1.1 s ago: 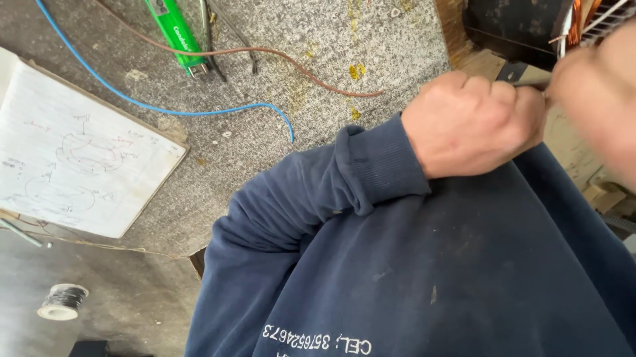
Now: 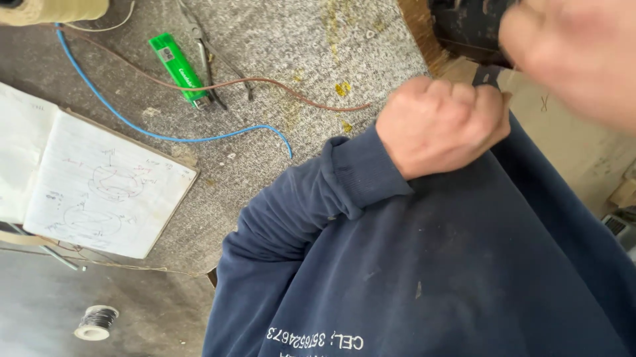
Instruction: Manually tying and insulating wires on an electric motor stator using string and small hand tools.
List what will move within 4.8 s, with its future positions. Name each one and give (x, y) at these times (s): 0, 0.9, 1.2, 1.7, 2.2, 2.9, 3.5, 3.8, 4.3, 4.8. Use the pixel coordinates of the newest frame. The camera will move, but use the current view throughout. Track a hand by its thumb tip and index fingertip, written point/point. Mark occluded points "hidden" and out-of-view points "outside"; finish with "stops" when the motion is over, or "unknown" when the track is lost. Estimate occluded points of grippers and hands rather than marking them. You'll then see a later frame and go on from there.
steel knife: hidden hidden (493, 142) (497, 115) (517, 101) (496, 142) (485, 146) (483, 149) (509, 103) (479, 94)
thin copper stator lead wire: hidden (532, 70) (538, 89) (496, 87) (492, 85) (494, 95) (516, 88) (529, 83) (553, 76) (517, 83)
left hand: (509, 102)/(467, 114) (517, 105)/(492, 102) (524, 105)/(491, 110) (486, 109)/(469, 120) (479, 112)/(467, 123) (466, 103)/(463, 104) (615, 35)/(592, 38) (617, 23)/(589, 30) (528, 82)/(537, 85) (503, 103)/(500, 103)

